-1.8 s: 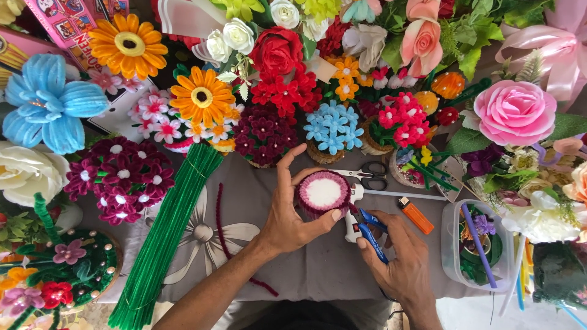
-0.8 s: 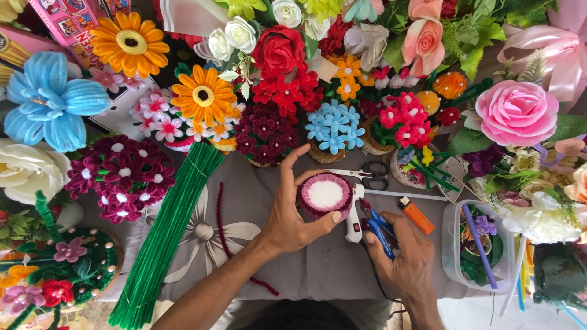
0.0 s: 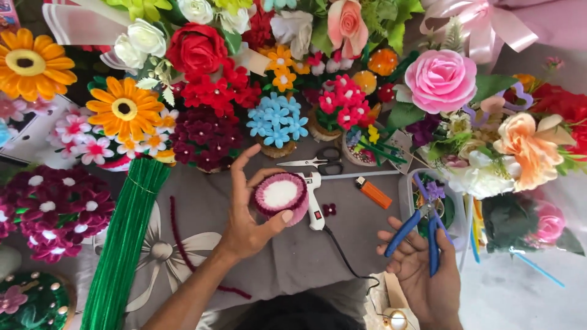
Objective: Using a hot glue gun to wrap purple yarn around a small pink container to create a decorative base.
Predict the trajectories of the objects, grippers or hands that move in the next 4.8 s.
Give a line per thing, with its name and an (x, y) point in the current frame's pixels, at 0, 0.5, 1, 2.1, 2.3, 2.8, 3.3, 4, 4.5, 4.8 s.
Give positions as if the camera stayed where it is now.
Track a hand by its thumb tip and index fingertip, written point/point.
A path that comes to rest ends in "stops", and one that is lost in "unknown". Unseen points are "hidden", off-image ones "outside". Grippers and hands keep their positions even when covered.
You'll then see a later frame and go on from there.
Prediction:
blue-handled cutting pliers: (420, 229) (423, 228) (381, 223) (341, 223) stops
right hand: (439, 228)/(389, 220) (440, 229)/(399, 211) (383, 234)/(381, 225) (311, 227)/(328, 180) (303, 217)/(311, 181) (305, 213)/(312, 180) (306, 209)/(312, 179) (304, 207)/(309, 180) (303, 208)/(303, 197) (301, 207)/(303, 196)

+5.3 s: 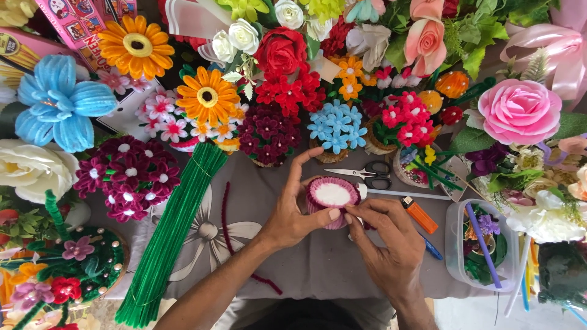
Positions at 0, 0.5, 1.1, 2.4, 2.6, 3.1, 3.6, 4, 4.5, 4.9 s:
small pink container with maroon rim: (332, 198) (335, 195) (347, 203) (281, 237) (281, 237) (281, 237) (291, 232) (277, 228) (280, 214) (286, 205)
white hot glue gun: (360, 194) (360, 194) (360, 194) (360, 194) (360, 194) (360, 194) (328, 198) (331, 194) (363, 211) (359, 219)
left hand: (338, 211)/(322, 151) (344, 219)/(319, 147) (335, 224)/(329, 153) (271, 215)/(328, 162) (272, 214)/(328, 154) (287, 189)/(295, 161) (308, 263)/(290, 206) (298, 256)/(273, 205) (299, 248)/(289, 191) (304, 238)/(299, 177)
right hand: (349, 216)/(352, 205) (347, 225)/(370, 187) (337, 228)/(369, 181) (307, 203)/(311, 199) (334, 204)/(333, 205) (396, 248)/(403, 252) (346, 229)/(364, 223) (358, 222)/(366, 226) (385, 240)/(396, 210) (381, 235)/(382, 215)

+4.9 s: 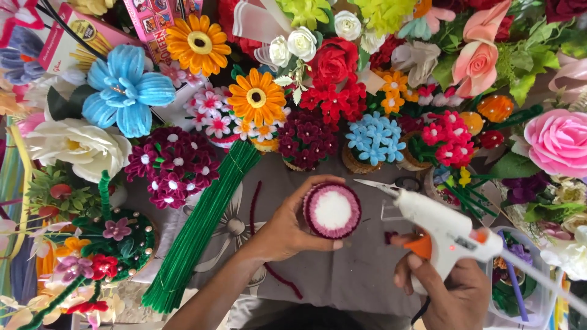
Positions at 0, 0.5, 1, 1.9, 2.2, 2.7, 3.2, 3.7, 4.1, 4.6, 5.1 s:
small pink container with maroon rim: (332, 211) (336, 202) (337, 202) (337, 199) (338, 199) (336, 199) (336, 198) (334, 198) stops
white hot glue gun: (445, 234) (395, 236) (360, 230) (359, 224) (361, 225) (361, 229) (361, 232) (360, 234) (357, 233) (354, 234) (361, 237)
left hand: (342, 245)/(341, 185) (322, 174)/(348, 182) (329, 176)/(350, 186) (328, 173)/(349, 181) (328, 173)/(349, 181) (328, 173)/(349, 181) (327, 173)/(348, 181) (324, 171)/(347, 180) (323, 169)/(346, 179) stops
right hand: (416, 252)/(416, 232) (386, 260)/(387, 253) (365, 253)/(363, 252) (364, 250)/(370, 244) (365, 253)/(371, 245) (363, 257)/(373, 244) (365, 261)/(378, 247) (364, 262)/(373, 252) (363, 260)/(373, 259) (361, 261)/(373, 262) (365, 264)/(376, 256)

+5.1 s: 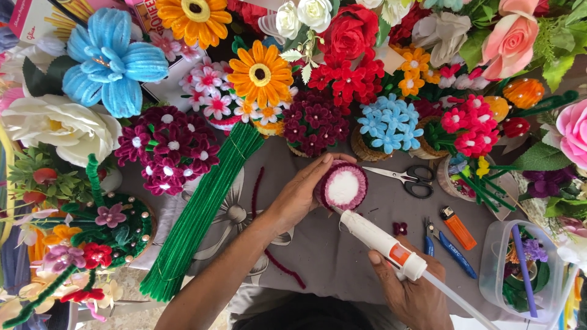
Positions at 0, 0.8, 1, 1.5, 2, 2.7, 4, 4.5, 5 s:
white hot glue gun: (383, 244) (386, 245) (387, 245) (390, 246) (393, 246) (395, 246) (402, 244) (407, 242) (410, 240)
right hand: (373, 259)/(385, 249) (375, 259)/(384, 256) (376, 258)/(388, 261) (379, 260)/(386, 258) (381, 260)/(389, 255) (384, 260)/(392, 258) (393, 260)/(409, 242) (394, 257)/(411, 239) (398, 253)/(411, 241)

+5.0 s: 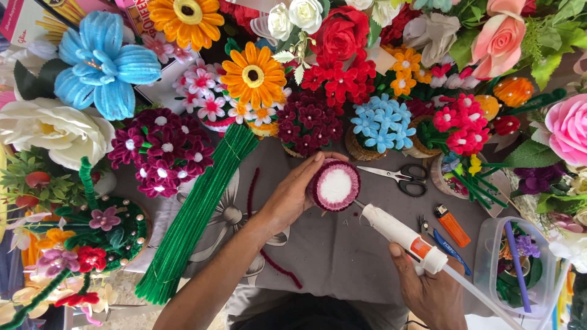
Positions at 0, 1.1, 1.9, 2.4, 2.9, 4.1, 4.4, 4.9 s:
small pink container with maroon rim: (336, 185) (336, 186) (336, 186) (336, 187) (337, 188) (326, 185) (313, 222) (228, 221)
white hot glue gun: (405, 237) (408, 232) (409, 229) (411, 227) (414, 227) (437, 217) (412, 213) (374, 198)
left hand: (321, 155)/(347, 162) (322, 155)/(348, 162) (323, 156)/(348, 162) (323, 156)/(348, 163) (323, 156)/(349, 164) (306, 153)/(339, 163) (295, 179)/(334, 191) (196, 185)/(244, 189)
right hand: (393, 251)/(406, 239) (397, 246)/(407, 244) (398, 244)/(411, 235) (400, 241)/(412, 248) (401, 237)/(400, 251) (416, 226)/(430, 256) (399, 220)/(402, 240) (372, 198)/(394, 236)

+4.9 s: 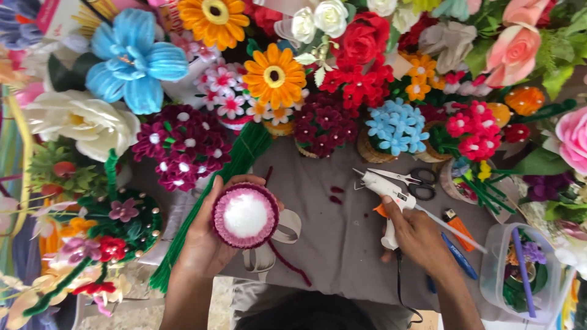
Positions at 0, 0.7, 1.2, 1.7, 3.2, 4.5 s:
small pink container with maroon rim: (246, 215) (234, 217) (231, 218) (313, 195) (377, 188) (383, 197)
white hot glue gun: (390, 198) (389, 221) stops
long maroon pipe cleaner: (273, 248) (273, 248) (274, 247) (405, 225) (436, 229) (410, 237)
left hand: (217, 179)/(261, 185) (195, 187)/(244, 183) (189, 204)/(239, 179) (284, 176)/(313, 155) (352, 149)/(391, 186) (367, 163)/(397, 179)
right hand: (383, 199)/(404, 237) (295, 211)/(316, 222) (275, 196)/(266, 197) (408, 230)/(408, 238) (421, 228)/(431, 216) (390, 236)/(400, 224)

